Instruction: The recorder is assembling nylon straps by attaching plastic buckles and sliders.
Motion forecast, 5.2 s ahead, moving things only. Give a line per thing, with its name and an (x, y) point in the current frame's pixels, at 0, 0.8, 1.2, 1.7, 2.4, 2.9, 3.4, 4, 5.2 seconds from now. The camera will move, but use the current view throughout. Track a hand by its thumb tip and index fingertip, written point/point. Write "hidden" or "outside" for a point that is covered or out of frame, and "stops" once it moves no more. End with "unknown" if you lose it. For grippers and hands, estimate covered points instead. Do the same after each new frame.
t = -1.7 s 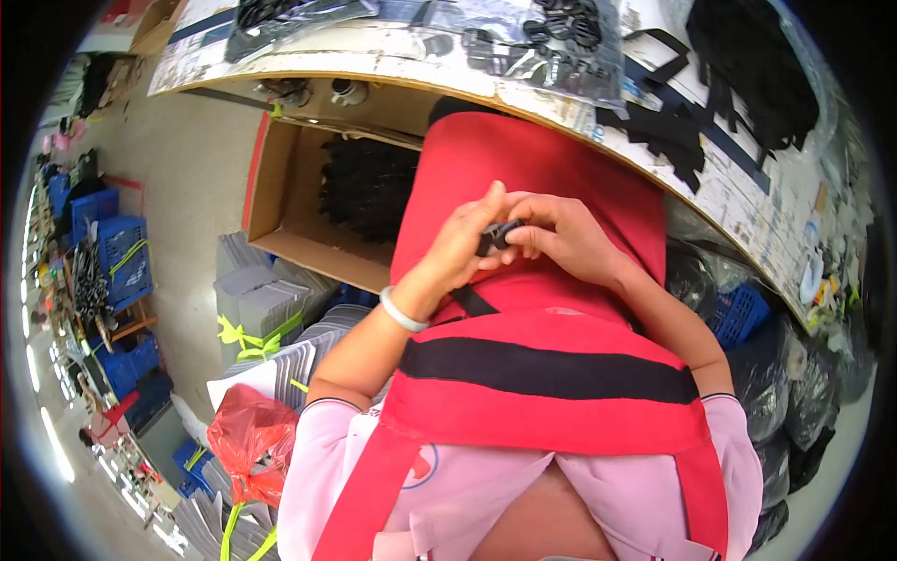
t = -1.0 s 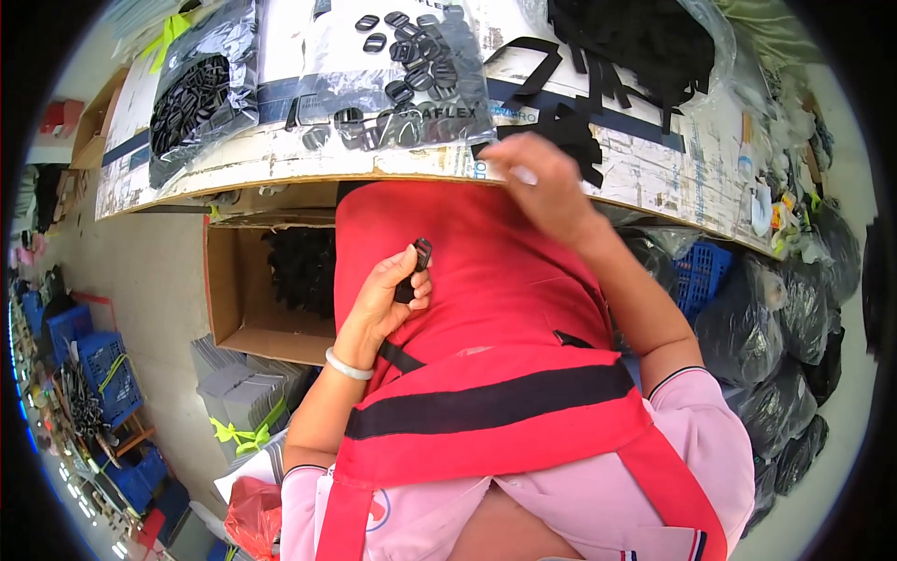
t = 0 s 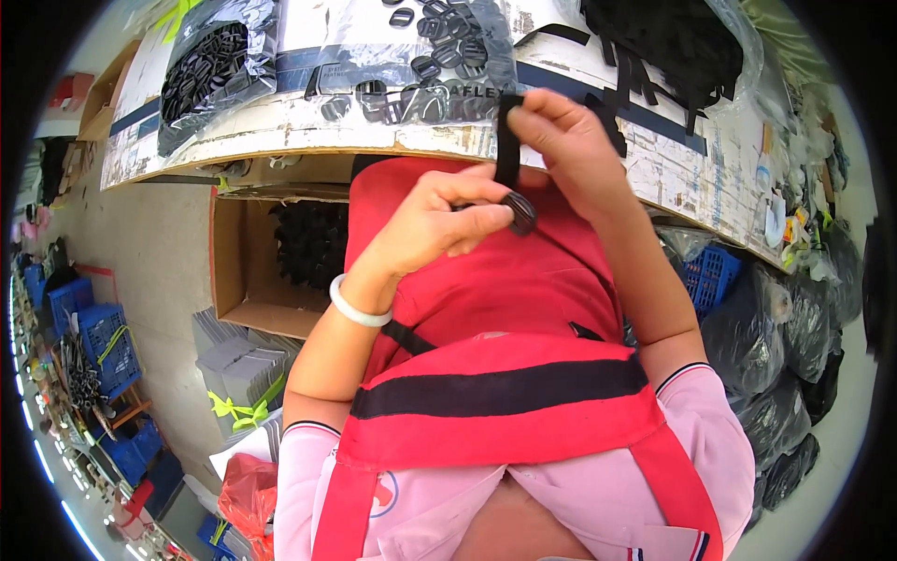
black nylon strap: (509, 140) (480, 215) (507, 199) (553, 201) (484, 261) (495, 255) (476, 247) (456, 228) (447, 260)
black nylon strap: hidden hidden (446, 238) (401, 231) (407, 214) (407, 214) (407, 214) (407, 214) (429, 225)
black plastic buckle: (519, 212) (469, 213) (429, 199) (392, 186) (434, 195) (440, 209) (438, 224) (440, 217) (447, 264)
left hand: (498, 201)/(512, 195) (458, 210)/(481, 222) (412, 197)/(446, 192) (381, 194)/(400, 195) (429, 209)/(440, 210) (438, 223)/(437, 205) (427, 227)/(443, 221) (439, 227)/(439, 212) (439, 273)/(443, 258)
right hand: (517, 121)/(506, 110) (491, 150)/(477, 154) (509, 134)/(501, 143) (528, 141)/(513, 145) (457, 217)/(457, 227) (457, 204)/(456, 219) (449, 222)/(445, 218) (457, 220)/(465, 227) (462, 225)/(465, 223)

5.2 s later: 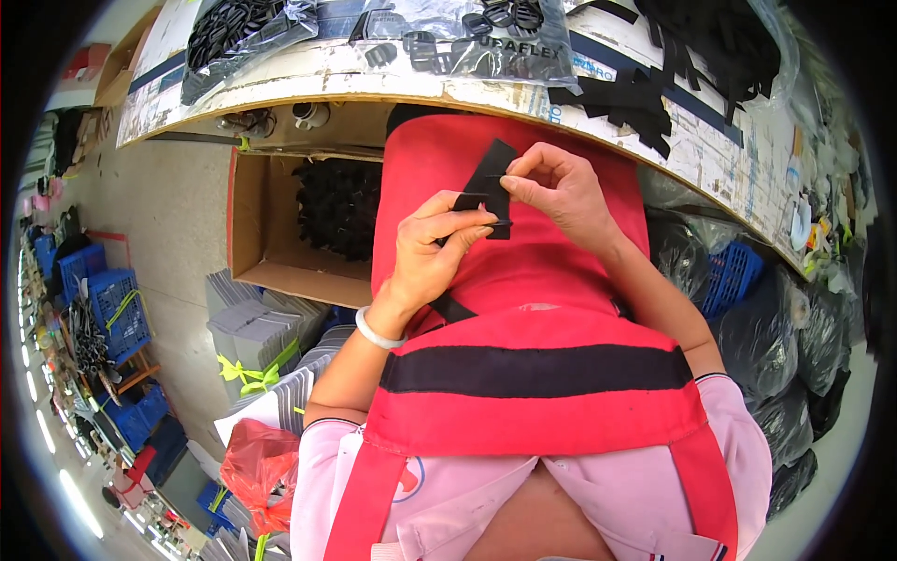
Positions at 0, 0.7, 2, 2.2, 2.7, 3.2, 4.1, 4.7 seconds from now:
black nylon strap: (492, 165) (459, 195) (475, 192) (490, 192) (489, 218) (489, 232) (480, 200) (486, 215)
black plastic buckle: hidden hidden (471, 220) (464, 213) (473, 196) (480, 180) (484, 179) (485, 196)
left hand: (481, 231)/(488, 215) (478, 224)/(487, 226) (460, 192)/(484, 191) (465, 217)/(471, 194) (473, 206)/(474, 189) (469, 200)/(471, 187) (474, 192)/(478, 175) (473, 208)/(479, 191)
right hand: (510, 182)/(512, 181) (483, 164)/(490, 158) (485, 198)/(486, 211) (498, 182)/(494, 189) (490, 193)/(491, 204) (490, 173)/(483, 180) (492, 183)/(499, 192) (494, 201)/(495, 186)

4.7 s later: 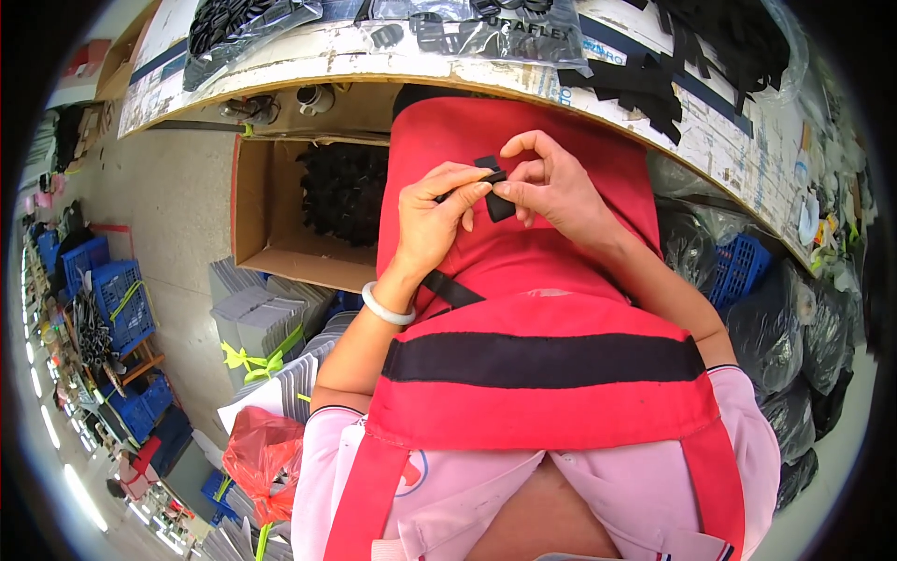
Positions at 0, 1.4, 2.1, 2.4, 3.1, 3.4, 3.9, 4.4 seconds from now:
black nylon strap: hidden (588, 1) (502, 173) (496, 185) (476, 138) (504, 169) (494, 168) (482, 181)
black plastic buckle: hidden (381, 188) (459, 142) (463, 143) (472, 140) (481, 143) (479, 148) (489, 176)
left hand: (482, 190)/(487, 173) (377, 216)/(379, 175) (462, 156)/(478, 159) (467, 157)/(473, 142) (457, 149)/(469, 148) (469, 147)/(486, 144) (473, 157)/(476, 143) (475, 182)/(481, 165)
right hand: (503, 183)/(504, 168) outside (488, 143)/(485, 164) (492, 131)/(482, 146) (498, 147)/(485, 141) (499, 146)/(483, 140) (502, 160)/(505, 167) (503, 164)/(494, 170)

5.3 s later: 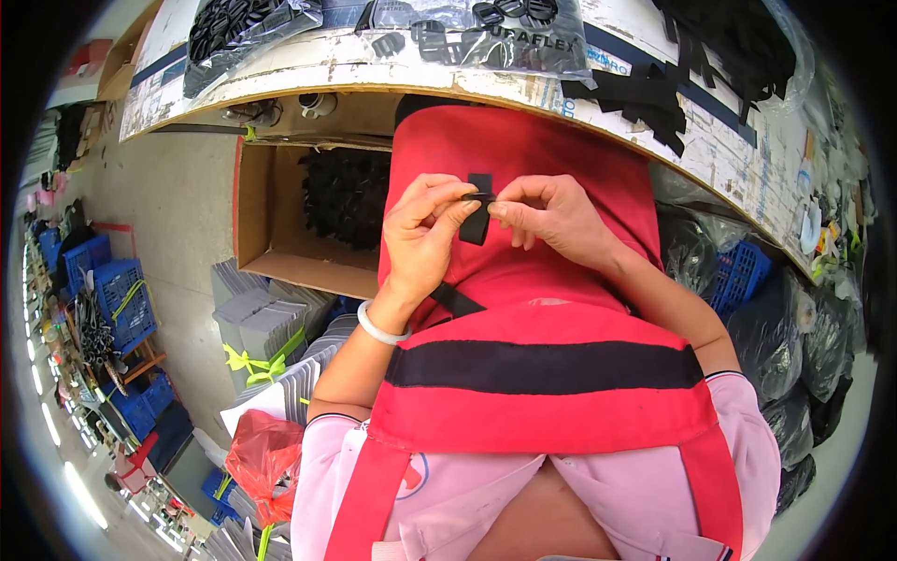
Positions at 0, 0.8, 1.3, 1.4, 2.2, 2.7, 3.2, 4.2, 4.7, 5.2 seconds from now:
black nylon strap: (476, 213) (478, 218) (481, 230) (480, 233) hidden hidden hidden hidden hidden hidden
black plastic buckle: (479, 198) (486, 212) (485, 229) (486, 233) hidden hidden hidden hidden hidden hidden
handful of black plastic buckles: hidden hidden hidden hidden outside outside outside (515, 153) (494, 205) (495, 215)
left hand: (472, 207)/(472, 192) (472, 218)/(477, 205) (474, 235)/(477, 220) (474, 237)/(477, 223) (360, 195)/(349, 150) outside outside (487, 92)/(544, 127) (501, 166)/(518, 180) (507, 176)/(520, 191)
right hand: (496, 214)/(497, 223) (501, 199)/(496, 205) (501, 211)/(507, 215) (501, 206)/(507, 210) (473, 222)/(468, 209) (494, 201)/(490, 195) (491, 202)/(488, 198) (550, 142)/(534, 124) (549, 176)/(542, 167) (635, 107)/(630, 90)

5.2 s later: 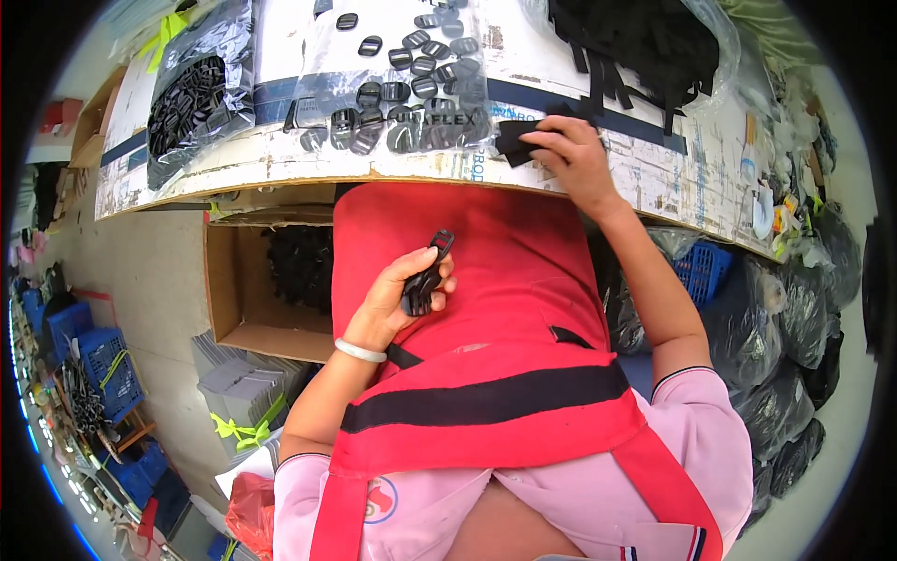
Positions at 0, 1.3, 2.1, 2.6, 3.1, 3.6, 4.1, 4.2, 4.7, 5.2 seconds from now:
black nylon strap: (519, 142) (469, 257) (470, 273) (464, 263) (419, 297) (425, 247) (444, 234) (440, 232) (438, 241) (439, 263)
handful of black plastic buckles: (421, 286) (411, 287) (400, 270) (412, 270) (400, 261) (409, 281) (425, 283) (423, 285) (420, 281) (407, 275)
black plastic buckle: (442, 243) (419, 236) (422, 235) (434, 232) (433, 235) (432, 237) (432, 239) (428, 232) (427, 241) (432, 243)
left hand: (428, 247)/(443, 258) (404, 241)/(423, 245) (428, 252)/(426, 238) (430, 254)/(429, 239) (381, 222)/(405, 220) (410, 240)/(427, 237) (429, 242)/(446, 245) (426, 243)/(442, 247) (426, 247)/(435, 245) (427, 253)/(424, 240)
right hand: (545, 153)/(536, 138) (450, 239)/(447, 243) (448, 238)/(450, 256) (448, 225)/(435, 241) (423, 306)/(418, 301) (435, 250)/(430, 244) (446, 231)/(437, 223) (446, 235)/(437, 226) (445, 246)/(436, 241) (443, 250)/(451, 258)

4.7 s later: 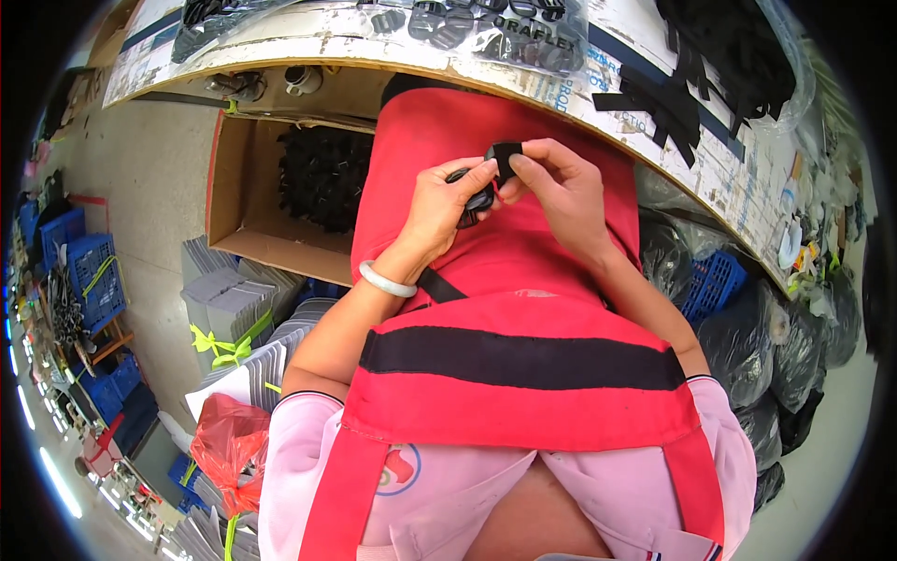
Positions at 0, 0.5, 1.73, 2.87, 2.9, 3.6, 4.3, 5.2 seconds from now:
black nylon strap: (507, 158) (501, 183) (424, 199) hidden hidden hidden hidden hidden
handful of black plastic buckles: (474, 198) (463, 186) (381, 240) (457, 248) (455, 250) (424, 234) (432, 214) (458, 187)
black plastic buckle: (495, 156) (498, 159) (409, 216) hidden hidden hidden hidden hidden
black plastic buckle: hidden hidden hidden (471, 195) (467, 193) (528, 122) hidden (503, 177)
left hand: (489, 163)/(496, 165) (490, 169)/(489, 155) (398, 216)/(407, 211) (477, 198)/(487, 214) (474, 200)/(485, 215) (439, 173)/(456, 186) (425, 170)/(440, 177) (485, 189)/(489, 171)
right hand: (520, 162)/(509, 156) (511, 169)/(515, 181) (464, 198)/(464, 178) (495, 195)/(489, 193) (492, 197)/(487, 194) (436, 267)/(425, 250) (507, 157)/(496, 137) (510, 178)/(502, 164)

